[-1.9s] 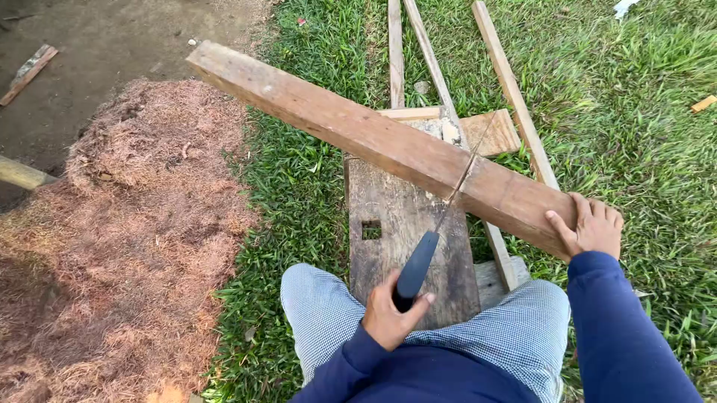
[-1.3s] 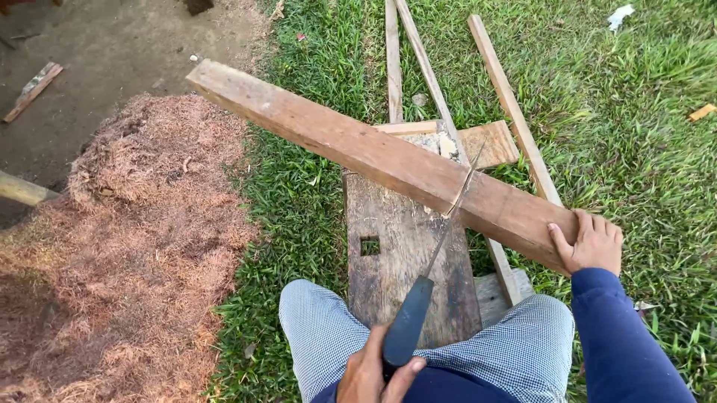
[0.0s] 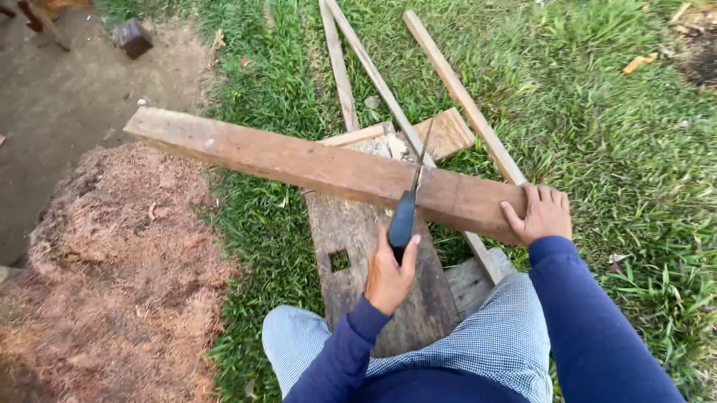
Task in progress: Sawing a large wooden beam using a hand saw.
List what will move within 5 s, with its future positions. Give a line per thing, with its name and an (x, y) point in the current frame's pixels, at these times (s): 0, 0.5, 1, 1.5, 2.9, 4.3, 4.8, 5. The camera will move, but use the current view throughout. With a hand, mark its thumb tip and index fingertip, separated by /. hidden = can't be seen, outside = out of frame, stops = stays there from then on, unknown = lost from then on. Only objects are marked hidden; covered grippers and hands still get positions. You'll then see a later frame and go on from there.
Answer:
hand saw with dark blue handle: (413, 186) (398, 232) (405, 239) (422, 187) (415, 190) (388, 271) (417, 186) (412, 187)
left hand: (416, 239)/(395, 229) (395, 314)/(377, 297) (405, 323)/(386, 306) (423, 235)/(407, 227) (418, 238)/(404, 235) (382, 360)/(364, 347) (421, 231)/(404, 221) (409, 247)/(396, 247)

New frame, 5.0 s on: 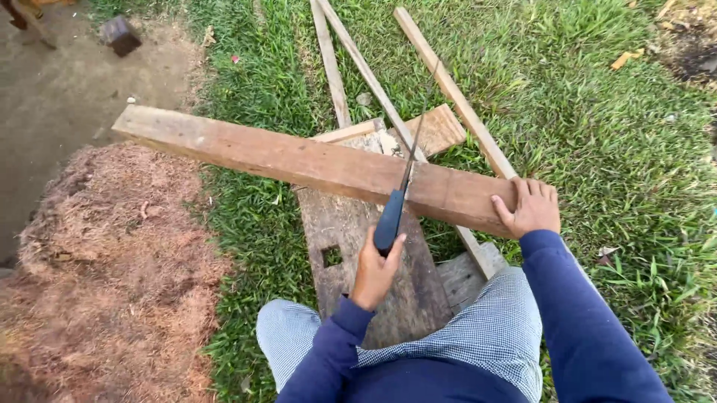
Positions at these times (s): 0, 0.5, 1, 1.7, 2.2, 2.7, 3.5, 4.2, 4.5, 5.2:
hand saw with dark blue handle: (406, 179) (405, 192) (371, 269) (367, 286) (411, 177) (373, 274) (360, 287) (378, 259) (392, 230) (376, 267)
left hand: (402, 238)/(390, 238) (402, 252)/(390, 244) (353, 356)/(340, 345) (343, 374)/(324, 362) (407, 219)/(392, 209) (357, 357)/(344, 349) (340, 379)/(328, 366) (364, 340)/(350, 329) (400, 302)/(387, 297) (365, 344)/(350, 329)

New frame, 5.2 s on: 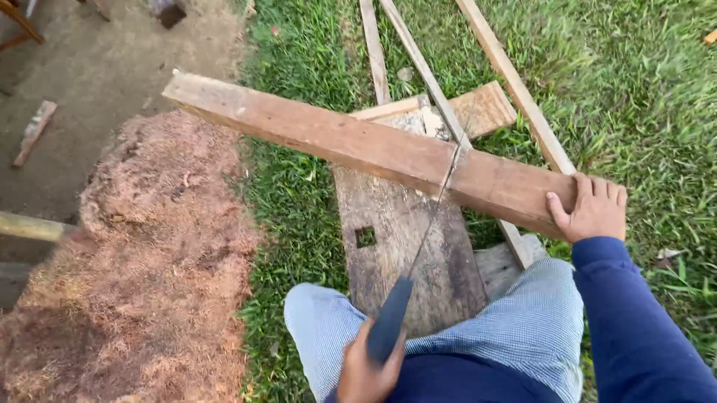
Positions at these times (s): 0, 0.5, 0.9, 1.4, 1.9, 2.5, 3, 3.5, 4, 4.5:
hand saw with dark blue handle: (417, 257) (432, 184) (427, 194) (434, 171) (431, 178) (430, 176) (428, 175) (397, 270) (431, 175) (398, 264)
left hand: (403, 336)/(388, 319) (425, 249)/(415, 240) (426, 252)/(415, 241) (433, 221)/(420, 217) (430, 243)/(416, 233) (426, 228)/(415, 221) (424, 236)/(413, 229) (371, 359)/(357, 343) (425, 229)/(415, 224) (378, 349)/(367, 339)
right hand: (548, 195)/(579, 182) (537, 196)/(565, 178) (538, 198)/(568, 185) (537, 197)/(564, 181) (536, 200)/(562, 184) (535, 203)/(562, 187) (534, 200)/(561, 181) (538, 204)/(566, 191) stops

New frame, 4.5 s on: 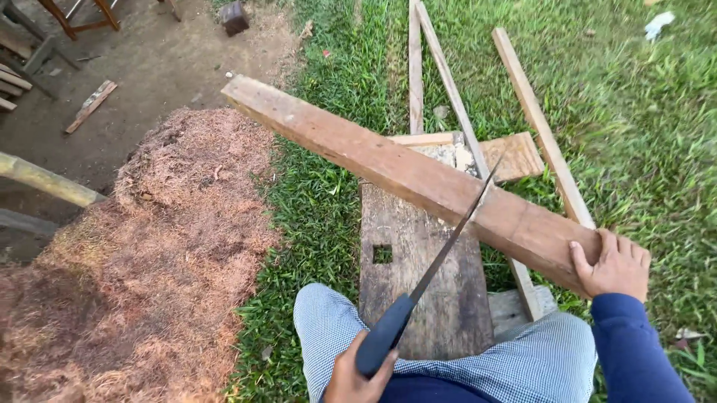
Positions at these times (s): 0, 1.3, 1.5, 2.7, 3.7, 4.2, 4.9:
hand saw with dark blue handle: (427, 279) (460, 240) (504, 184) (506, 176) (502, 183) (427, 288) (485, 227)
left hand: (394, 357)/(384, 346) (439, 308)/(427, 289) (493, 217)/(482, 204) (485, 219)/(473, 212) (476, 236)/(465, 226) (383, 368)/(375, 351) (469, 286)/(456, 277)
right hand: (573, 246)/(603, 238) (580, 241)/(612, 234) (588, 237)/(620, 229) (588, 243)/(617, 230) stops

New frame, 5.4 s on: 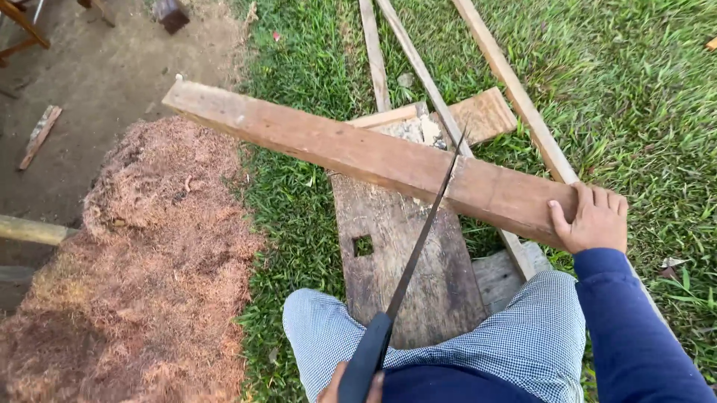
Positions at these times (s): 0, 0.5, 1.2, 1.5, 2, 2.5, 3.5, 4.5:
hand saw with dark blue handle: (401, 285) (444, 168) (426, 192) (425, 196) (394, 266) (433, 141) (377, 292) (414, 215)
left hand: (379, 370)/(363, 358) (438, 224)/(426, 217) (426, 256)/(413, 244) (421, 251)/(410, 241) (383, 357)/(370, 338) (431, 192)/(419, 186) (360, 382)/(348, 375) (404, 294)/(394, 284)
right hand: (551, 204)/(580, 188) (543, 203)/(570, 188) (542, 208)/(569, 198) (542, 208)/(566, 194) (542, 209)/(566, 196) (535, 204)/(561, 190) (530, 207)/(555, 192) (525, 213)/(553, 204)

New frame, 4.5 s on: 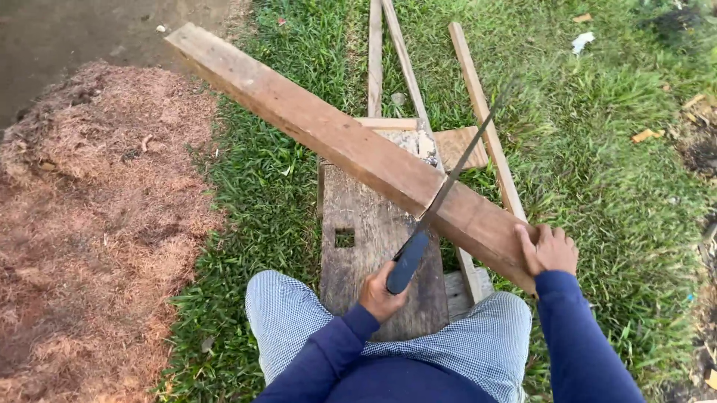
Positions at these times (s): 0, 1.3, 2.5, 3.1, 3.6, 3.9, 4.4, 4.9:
hand saw with dark blue handle: (431, 212) (429, 248) (403, 275) (456, 199) (461, 192) (464, 186) (450, 208) (456, 198)
left hand: (408, 283)/(400, 272) (409, 316)/(399, 314) (378, 348)/(360, 335) (437, 255)/(429, 245) (445, 249)/(438, 240) (441, 248)/(434, 242) (428, 272)/(419, 265) (440, 241)/(431, 232)
right hand: (518, 231)/(539, 228) (535, 218)/(556, 221) (534, 214)/(558, 221) (537, 211)/(561, 217) (536, 213)/(560, 221) (538, 211)/(560, 219) (539, 212)/(560, 220) (539, 216)/(561, 225)

